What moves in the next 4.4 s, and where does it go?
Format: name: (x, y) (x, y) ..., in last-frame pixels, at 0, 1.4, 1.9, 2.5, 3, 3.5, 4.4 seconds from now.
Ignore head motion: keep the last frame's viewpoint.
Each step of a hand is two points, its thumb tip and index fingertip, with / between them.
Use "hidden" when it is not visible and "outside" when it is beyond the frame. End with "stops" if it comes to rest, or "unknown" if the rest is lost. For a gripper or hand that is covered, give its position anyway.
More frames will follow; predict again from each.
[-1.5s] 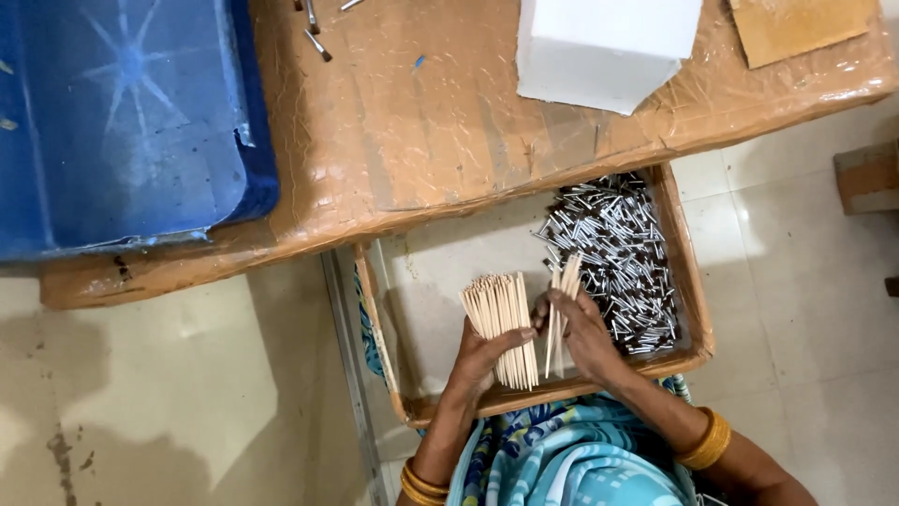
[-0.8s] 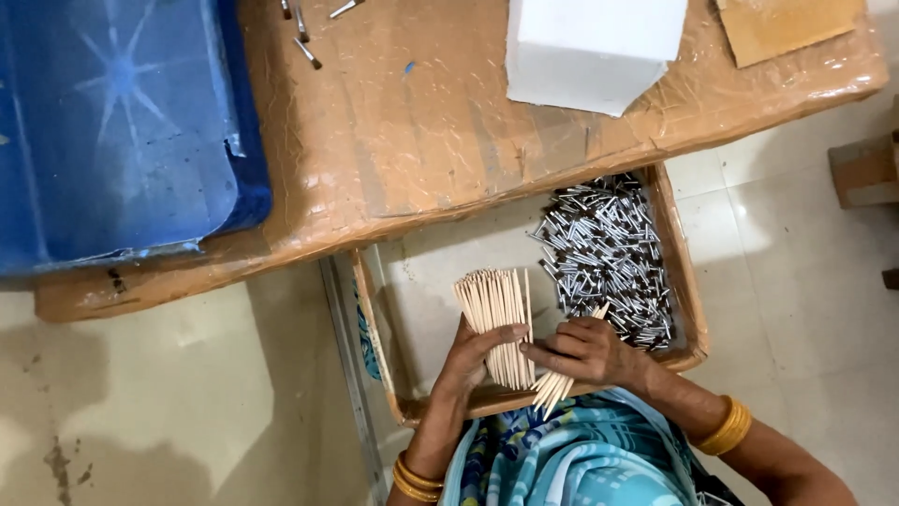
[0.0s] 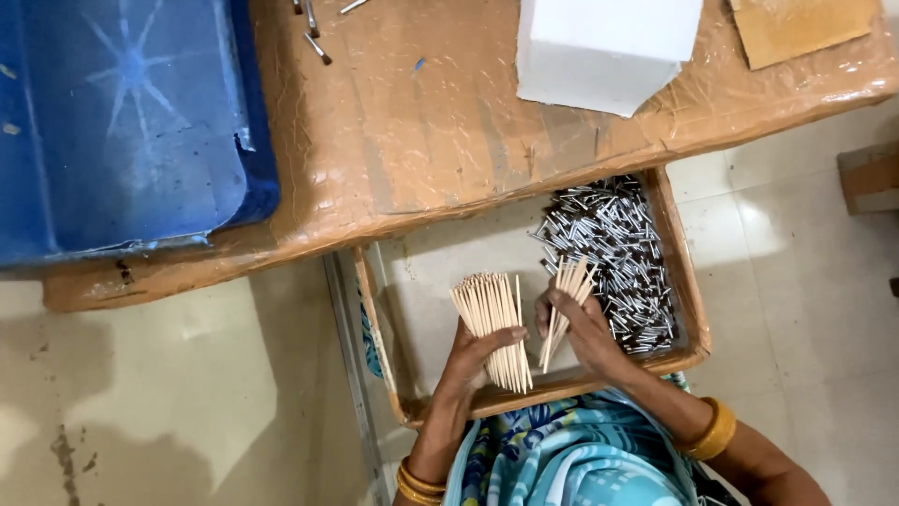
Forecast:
small bundle of wooden sticks: (563, 306) (558, 313) (575, 318) (569, 370) (565, 366) (563, 363) (562, 316)
right hand: (554, 303)/(547, 312) (538, 318)/(534, 323) (564, 319)/(559, 318) (551, 358)/(533, 350) (549, 359)/(532, 352) (547, 359)/(528, 351) (539, 324)/(537, 313)

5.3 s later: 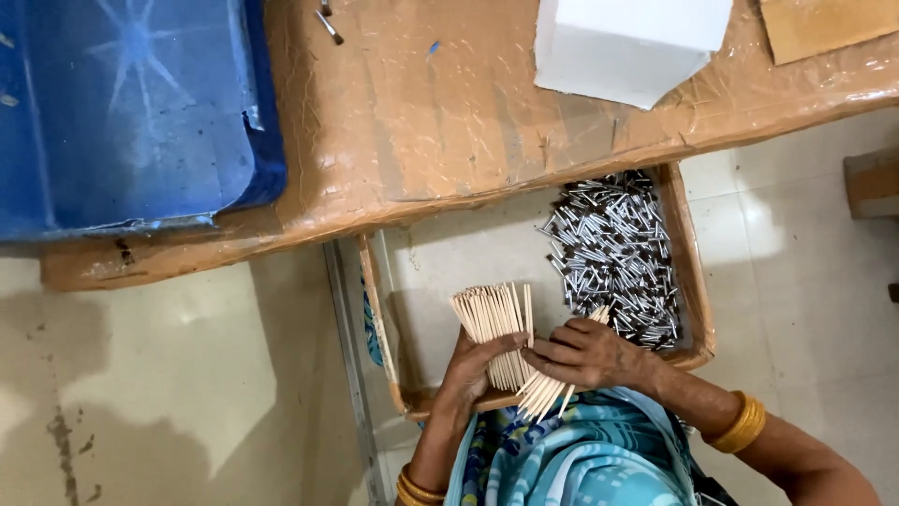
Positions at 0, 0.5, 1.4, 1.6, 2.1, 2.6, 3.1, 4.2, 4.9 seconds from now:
small bundle of wooden sticks: (562, 365) (562, 315) (560, 366) (565, 366) (570, 317) (570, 341) (563, 360) (559, 358) (562, 307)
right hand: (554, 359)/(526, 350) (528, 325)/(530, 313) (554, 362)/(525, 349) (552, 358)/(531, 349) (540, 316)/(541, 308) (552, 345)/(550, 328) (553, 358)/(528, 344) (547, 355)/(527, 346) (550, 313)/(543, 307)

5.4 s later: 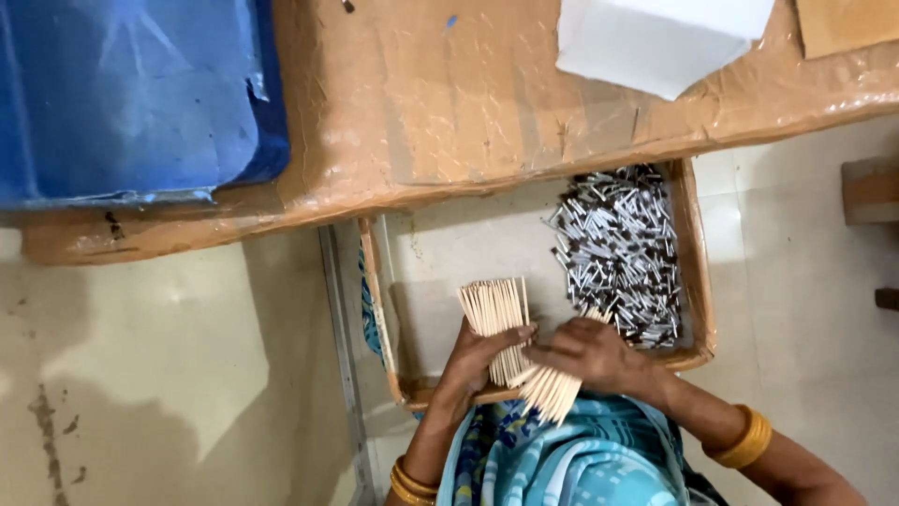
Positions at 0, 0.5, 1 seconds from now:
small bundle of wooden sticks: (565, 368) (560, 317) (558, 316)
right hand: (546, 369)/(534, 344) (530, 322)/(532, 304) (531, 323)/(531, 310)

